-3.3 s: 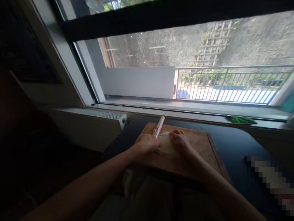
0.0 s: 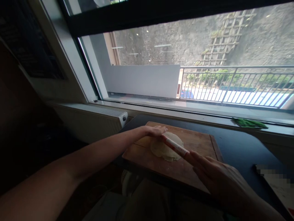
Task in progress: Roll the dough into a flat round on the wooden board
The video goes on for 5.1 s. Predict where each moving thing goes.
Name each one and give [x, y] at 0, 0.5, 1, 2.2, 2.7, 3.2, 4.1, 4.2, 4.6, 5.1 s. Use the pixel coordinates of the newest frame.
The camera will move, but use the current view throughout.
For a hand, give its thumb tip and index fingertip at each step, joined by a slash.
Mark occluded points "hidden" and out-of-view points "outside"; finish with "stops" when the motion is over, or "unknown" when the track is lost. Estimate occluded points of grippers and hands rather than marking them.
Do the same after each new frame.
wooden rolling pin: [175, 146] [177, 147] [182, 146] [185, 145] [182, 144] [180, 145] [183, 146] [181, 146] [178, 147] [186, 138]
right hand: [199, 168]/[187, 152] [196, 169]/[185, 151] [199, 163]/[191, 156] unknown

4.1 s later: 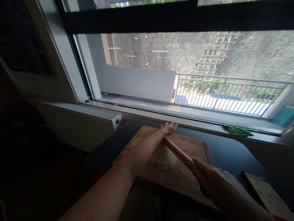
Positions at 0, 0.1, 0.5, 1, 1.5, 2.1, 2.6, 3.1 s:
wooden rolling pin: [178, 152] [177, 153] [173, 154] [181, 144] [178, 137] [180, 141] [179, 139] [177, 136]
right hand: [199, 171]/[188, 160] [196, 174]/[183, 157] [196, 171]/[182, 154] [195, 152]/[190, 143] [181, 134]/[182, 132] [181, 144]/[181, 141] [179, 142]/[180, 136] [175, 133]/[178, 132]

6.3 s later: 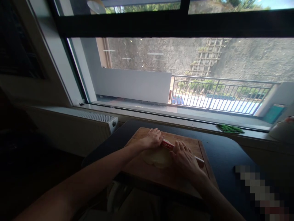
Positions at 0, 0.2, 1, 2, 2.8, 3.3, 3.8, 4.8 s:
wooden rolling pin: [175, 148] [177, 142] [172, 142] [170, 138] [170, 139] [170, 147] [168, 138] [171, 139]
right hand: [172, 152]/[175, 143] [174, 140]/[176, 138] [168, 140]/[170, 139] [166, 135]/[167, 133] [160, 137]/[162, 134] [160, 147]/[161, 139] [158, 132]/[161, 132] unknown

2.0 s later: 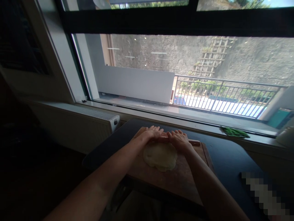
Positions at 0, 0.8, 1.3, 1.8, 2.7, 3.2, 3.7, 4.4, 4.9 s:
wooden rolling pin: [173, 139] [173, 140] [172, 149] [171, 139] [173, 140] [174, 149] [173, 142] [173, 141] [173, 152]
left hand: [164, 133]/[162, 130] [160, 131]/[157, 128] [156, 145]/[157, 138] [160, 131]/[158, 129] [163, 133]/[161, 131] [160, 142]/[160, 142] [163, 136]/[161, 133] [163, 132]/[160, 131] [159, 147]/[160, 139]
right hand: [169, 136]/[169, 134] [162, 137]/[164, 135] [162, 148]/[164, 140] [161, 132]/[163, 132] unknown

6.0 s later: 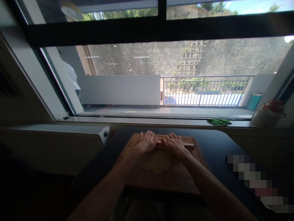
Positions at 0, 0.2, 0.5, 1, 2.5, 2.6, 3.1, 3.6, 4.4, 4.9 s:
wooden rolling pin: [167, 145] [167, 143] [169, 155] [167, 145] [148, 147] [147, 146] [151, 148] [155, 150] [157, 150] [153, 143]
flat round of pale dough: [156, 158] [155, 158] [157, 156] [156, 158] [151, 161] [151, 160] [153, 160] [149, 159] [149, 159] [155, 158]
left hand: [156, 140]/[155, 135] [157, 137]/[155, 133] [154, 155]/[154, 145] [152, 139]/[151, 136] [137, 160]/[136, 156] [136, 159]/[135, 156] [138, 161]/[137, 155] [139, 160]/[141, 154] [142, 158]/[142, 151] [138, 150]/[139, 148]
right hand: [163, 140]/[165, 138] [162, 136]/[164, 135] [164, 162]/[164, 149] [157, 140]/[159, 137] [137, 139]/[138, 139] [136, 139]/[138, 138] [143, 145]/[143, 142] [149, 150]/[149, 144] [153, 155]/[154, 143] [149, 139]/[149, 135]

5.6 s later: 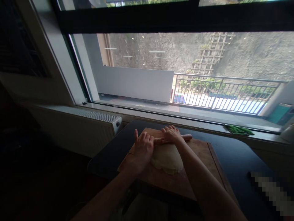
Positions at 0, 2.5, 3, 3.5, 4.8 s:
wooden rolling pin: [167, 140] [175, 152] [175, 152] [174, 151] [168, 147]
flat round of pale dough: [167, 157] [175, 156] [170, 155] [167, 154] [169, 157]
right hand: [163, 134]/[165, 129] [179, 187]/[172, 166] [175, 200]/[171, 176] [193, 132]/[190, 129] [163, 137]/[163, 133]

